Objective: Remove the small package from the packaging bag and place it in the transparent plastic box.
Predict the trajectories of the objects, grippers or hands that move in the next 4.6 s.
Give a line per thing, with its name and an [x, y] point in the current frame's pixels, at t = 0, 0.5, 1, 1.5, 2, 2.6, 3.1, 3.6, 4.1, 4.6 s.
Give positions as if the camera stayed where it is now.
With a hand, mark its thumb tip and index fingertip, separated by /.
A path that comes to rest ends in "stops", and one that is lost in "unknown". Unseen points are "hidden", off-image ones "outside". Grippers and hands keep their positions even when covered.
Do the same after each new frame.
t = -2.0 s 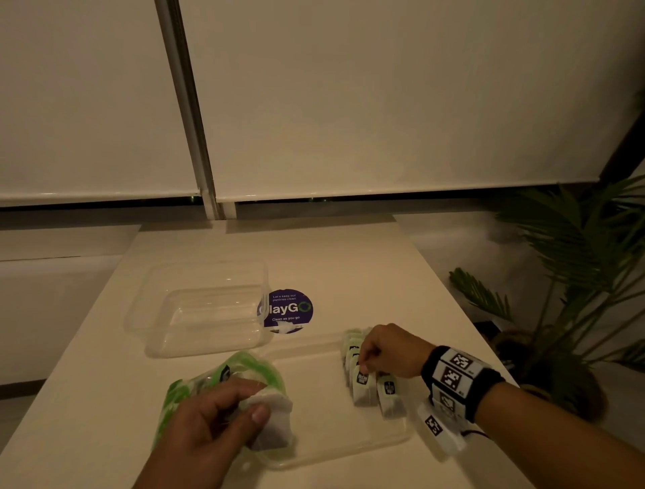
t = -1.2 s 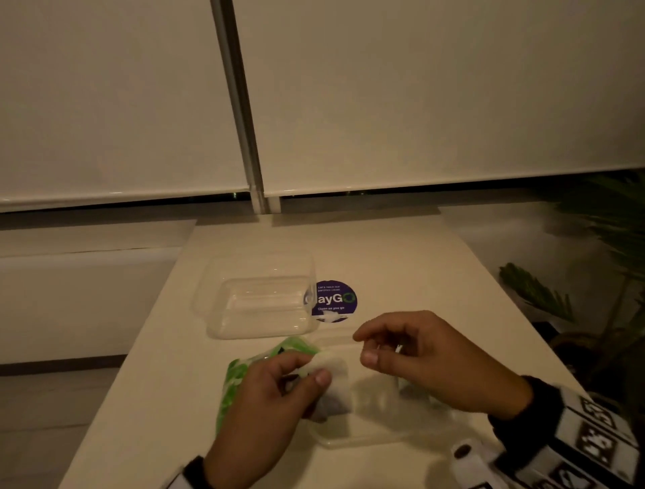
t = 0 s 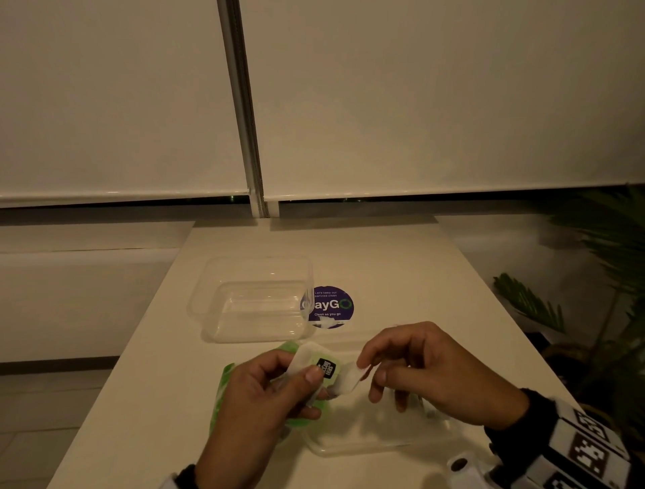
white tea bag with green tag: [345, 377] [367, 362] [378, 363] [371, 357] [342, 338] [342, 356] [356, 338] [354, 348] [350, 347] [354, 341]
white tea bag with green tag: [312, 367] [288, 364] [298, 369] [292, 371] [302, 373] [310, 383] [281, 354] hidden hidden hidden
left hand: [329, 386]/[320, 377] [310, 375]/[311, 375] [329, 376]/[320, 380] [305, 372]/[306, 354] [326, 351]/[340, 356] [317, 358]/[332, 373] [285, 349]/[295, 332] [335, 340]/[339, 321] [330, 346]/[329, 351] [336, 363]/[345, 350]
right hand: [378, 373]/[358, 367] [385, 348]/[379, 346] [387, 359]/[386, 345] [378, 346]/[378, 342] [354, 346]/[355, 341] [352, 365]/[348, 339] [368, 344]/[362, 322] [366, 345]/[354, 327] [365, 333]/[352, 326] [359, 326]/[348, 310]

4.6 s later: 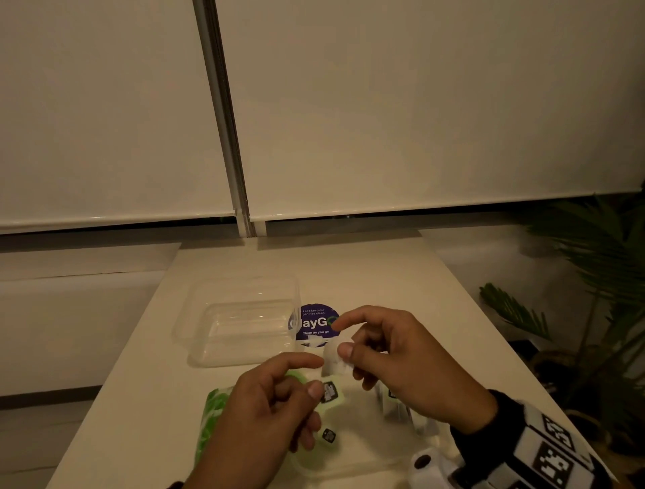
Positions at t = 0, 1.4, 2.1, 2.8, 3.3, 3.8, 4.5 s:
white tea bag with green tag: [337, 361] [298, 362] [294, 380] [305, 429] [286, 441] [240, 382] [315, 369]
left hand: [320, 384]/[328, 371] [299, 360]/[311, 348] [289, 388]/[307, 365] [329, 431]/[337, 409] [302, 437]/[314, 418] [246, 373]/[257, 357] [331, 388]/[319, 370]
right hand: [341, 345]/[330, 329] [365, 335]/[368, 344] [362, 336]/[358, 320] [365, 328]/[360, 321] [380, 321]/[371, 315] [378, 334]/[364, 323] [320, 350]/[313, 371]

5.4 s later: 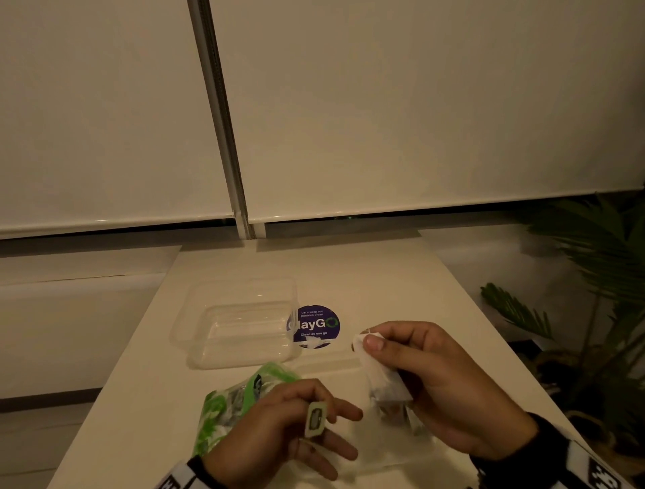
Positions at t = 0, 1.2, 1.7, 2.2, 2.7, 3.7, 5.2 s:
white tea bag with green tag: [381, 373] [337, 353] [338, 416] [339, 421] [331, 425] [360, 409] [399, 396]
left hand: [331, 422]/[338, 424] [330, 445]/[308, 413] [316, 386]/[324, 387] [322, 400]/[332, 372] [326, 393]/[332, 380] [351, 398]/[352, 385] [280, 419]/[287, 416]
right hand: [363, 350]/[351, 355] [336, 325]/[331, 334] [319, 388]/[318, 396] [319, 395]/[315, 402] [313, 393]/[309, 399] [362, 380]/[351, 377] [329, 434]/[334, 415]

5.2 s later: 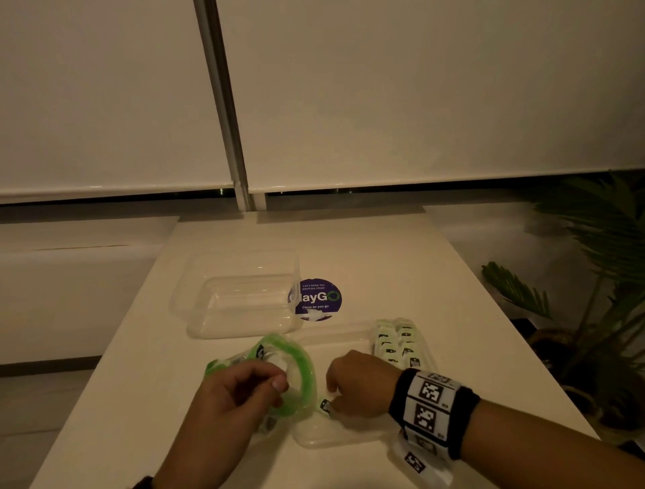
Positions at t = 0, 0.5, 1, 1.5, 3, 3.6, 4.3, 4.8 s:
white tea bag with green tag: [321, 405] [317, 377] [311, 341] [308, 319] [254, 321] [333, 352] [354, 325] [363, 331]
left hand: [283, 389]/[290, 386] [262, 392]/[257, 395] [264, 361]/[271, 358] [312, 364]/[298, 298] [254, 322]/[259, 329] [309, 355]/[317, 318] [341, 371]/[349, 386] [349, 384]/[358, 386]
right hand: [330, 403]/[335, 386] [329, 386]/[331, 378] [322, 326]/[320, 336] [304, 274]/[296, 282] [285, 307]/[311, 314] [325, 335]/[319, 344] [339, 313]/[336, 322] [346, 314]/[335, 325]

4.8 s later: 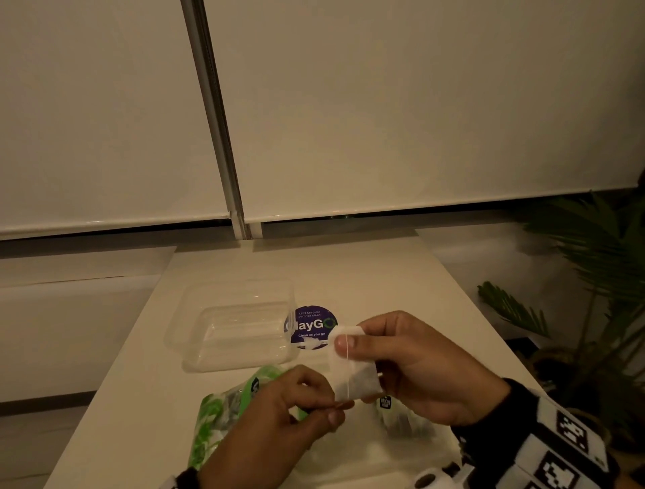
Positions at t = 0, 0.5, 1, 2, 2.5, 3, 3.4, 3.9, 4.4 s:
white tea bag with green tag: [353, 364] [350, 421] [350, 425] [339, 402] [343, 392] [398, 426] [396, 419] [396, 429] [393, 428]
left hand: [343, 418]/[351, 420] [336, 384]/[338, 368] [323, 389]/[338, 361] [318, 390]/[317, 365] [339, 379]/[341, 365] [351, 412]/[350, 407] [346, 435]/[350, 434] [321, 462]/[322, 458] [300, 483]/[302, 465]
right hand: [335, 348]/[326, 358] [325, 415]/[313, 412] [321, 416]/[321, 417] [341, 391]/[325, 376] [348, 370]/[342, 368] [403, 425]/[405, 419] [397, 402]/[394, 395] [409, 390]/[400, 388] [408, 444]/[413, 455]

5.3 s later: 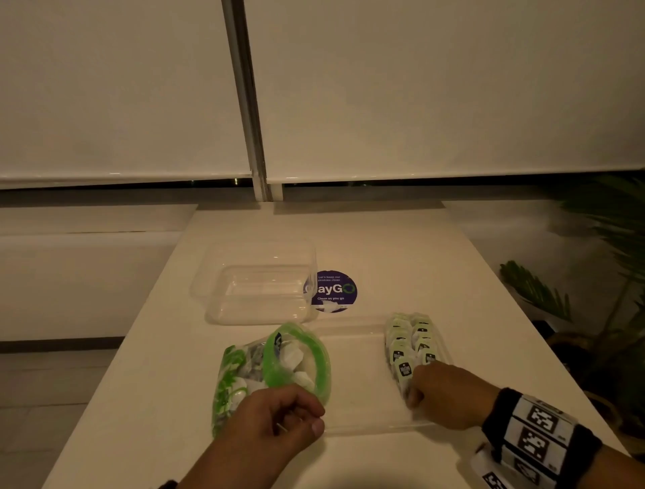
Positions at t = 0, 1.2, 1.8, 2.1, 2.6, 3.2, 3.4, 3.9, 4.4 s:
green and clear plastic packaging bag: [267, 375] [267, 375] [260, 389] [258, 389] [260, 388] [275, 380] stops
small bunch of white tea bags with green tags: hidden hidden hidden [286, 350] [294, 345] [323, 332] [321, 363] [319, 337] [324, 332]
left hand: [325, 430]/[326, 417] [292, 420]/[289, 420] [240, 377]/[246, 354] [243, 379]/[247, 355] [243, 381]/[243, 355] [278, 301]/[300, 303] [325, 324]/[346, 334] [327, 336]/[324, 325] [316, 340]/[317, 329]
right hand: [418, 398]/[420, 409] [361, 361]/[357, 340] [285, 352]/[302, 363] [287, 358]/[295, 367] [295, 345]/[296, 354] [335, 321]/[322, 315] [342, 341]/[318, 333] [361, 304]/[345, 310] [355, 303]/[349, 320]

